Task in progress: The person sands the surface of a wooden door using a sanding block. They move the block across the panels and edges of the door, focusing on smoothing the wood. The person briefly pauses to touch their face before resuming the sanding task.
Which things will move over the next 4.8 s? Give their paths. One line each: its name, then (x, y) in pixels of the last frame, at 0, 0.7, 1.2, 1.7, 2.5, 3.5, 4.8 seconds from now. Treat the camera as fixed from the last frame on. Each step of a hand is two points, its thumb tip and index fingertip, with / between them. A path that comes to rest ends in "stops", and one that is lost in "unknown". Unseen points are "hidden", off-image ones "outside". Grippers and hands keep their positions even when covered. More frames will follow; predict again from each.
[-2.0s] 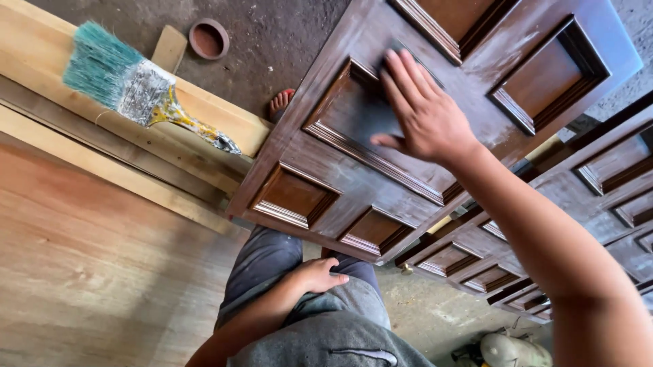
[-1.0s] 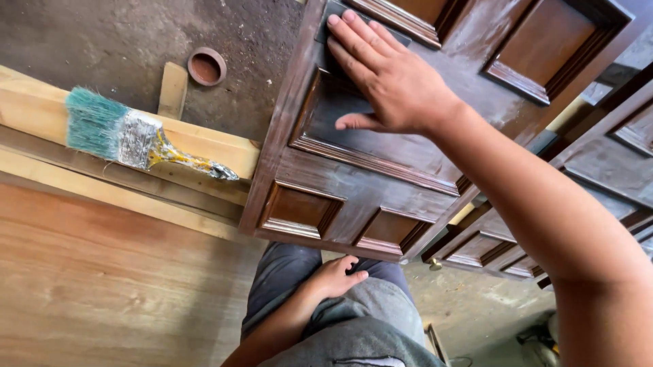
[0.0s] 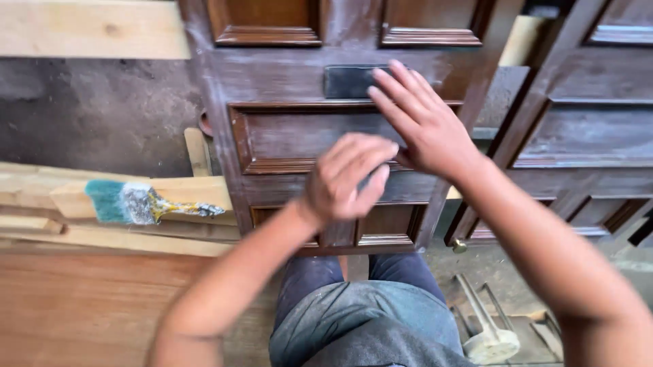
dark grey sanding block: (362, 82) (420, 83) (424, 84) (405, 82) (434, 72) (387, 73) (428, 83)
left hand: (385, 174)/(393, 155) (419, 157)/(441, 96) (415, 156)/(447, 96) (392, 155)/(429, 96) (427, 149)/(462, 79) (380, 145)/(413, 76) (424, 93)/(442, 63)
right hand: (373, 149)/(372, 100) (404, 269)/(409, 252) (376, 250)/(387, 255) (362, 250)/(370, 250) (363, 249)/(371, 247) (371, 247)/(375, 252) (414, 250)/(410, 248)

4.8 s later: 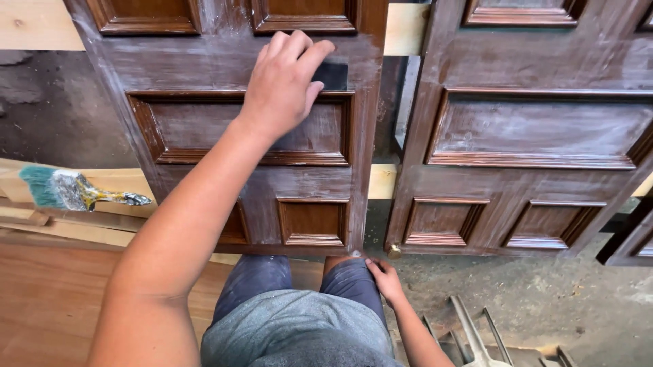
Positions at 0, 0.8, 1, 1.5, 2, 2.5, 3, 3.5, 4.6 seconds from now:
dark grey sanding block: (318, 76) (378, 73) (383, 56) outside outside outside outside (377, 12) hidden
left hand: (320, 87)/(324, 55) (402, 92)/(378, 52) (382, 80)/(393, 46) (390, 13)/outside outside outside (399, 25)/outside (411, 49)/outside unknown
right hand: (368, 261)/(368, 259) (395, 268)/(393, 267) (395, 268)/(393, 268) (397, 263)/(394, 264) (397, 258)/(395, 261) (393, 256)/(393, 256) (397, 256)/(393, 258) stops

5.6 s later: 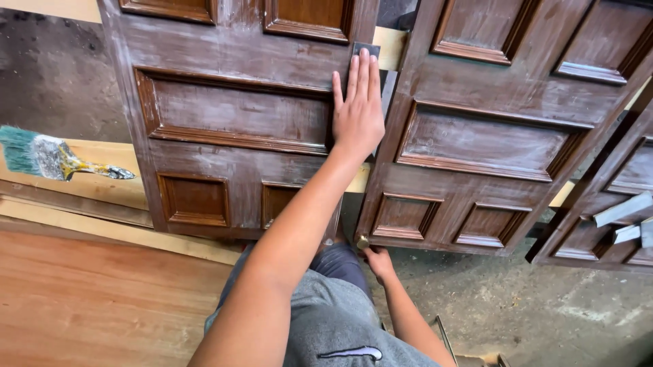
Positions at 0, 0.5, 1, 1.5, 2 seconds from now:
dark grey sanding block: (362, 69) (340, 133) (247, 267) (239, 179) (234, 30)
left hand: (368, 94)/(375, 48) (330, 150)/(342, 123) (241, 271)/(241, 254) (236, 193)/(251, 176) (290, 83)/(241, 8)
right hand: (361, 245)/(359, 247) (364, 247)/(367, 248) (258, 288)/(277, 271) (276, 268)/(284, 248) (309, 253)/(313, 252)

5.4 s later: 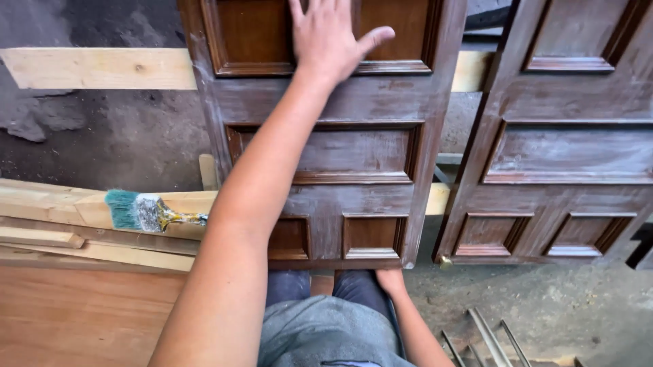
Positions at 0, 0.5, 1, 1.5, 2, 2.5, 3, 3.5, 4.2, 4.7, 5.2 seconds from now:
dark grey sanding block: hidden hidden hidden hidden hidden (216, 96) (206, 46) (193, 15) (195, 21) (197, 24) (204, 73)
left hand: (395, 37)/outside (404, 55)/outside unknown
right hand: (375, 259)/(378, 246) (374, 257)/(375, 248) (373, 258)/(373, 254) (371, 262)/(369, 258) (369, 260)/(370, 259) (369, 261)/(369, 263) (362, 257)/(361, 258) (359, 262)/(359, 261) (376, 280)/(377, 277) (367, 268)/(369, 264) (353, 251)/(358, 246)

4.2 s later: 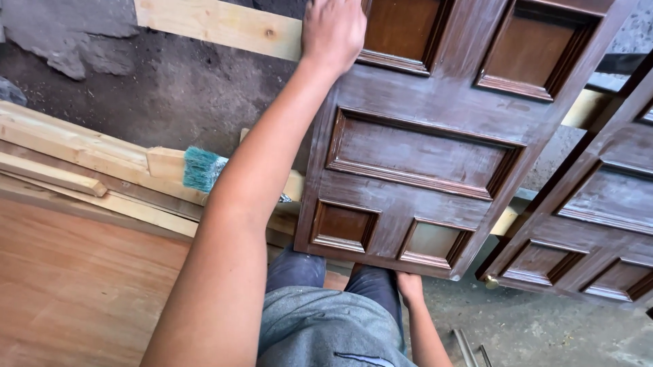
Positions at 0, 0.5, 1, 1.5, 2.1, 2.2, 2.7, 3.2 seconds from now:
dark grey sanding block: (338, 16) (340, 20) (336, 67) (325, 50) (329, 36) (323, 80) (307, 126) (443, 331)
left hand: (354, 12)/outside (384, 54)/outside (385, 110)/(351, 42) (381, 98)/(348, 32) (383, 90)/(349, 23) (371, 127)/(343, 63) (314, 140)/(309, 95) (432, 337)/(435, 323)
right hand: (412, 292)/(411, 289) (404, 279)/(404, 275) (392, 260)/(393, 256) (394, 268)/(392, 267) (394, 271)/(390, 275) (393, 270)/(390, 273) (411, 289)/(414, 281) (447, 344)/(445, 327)

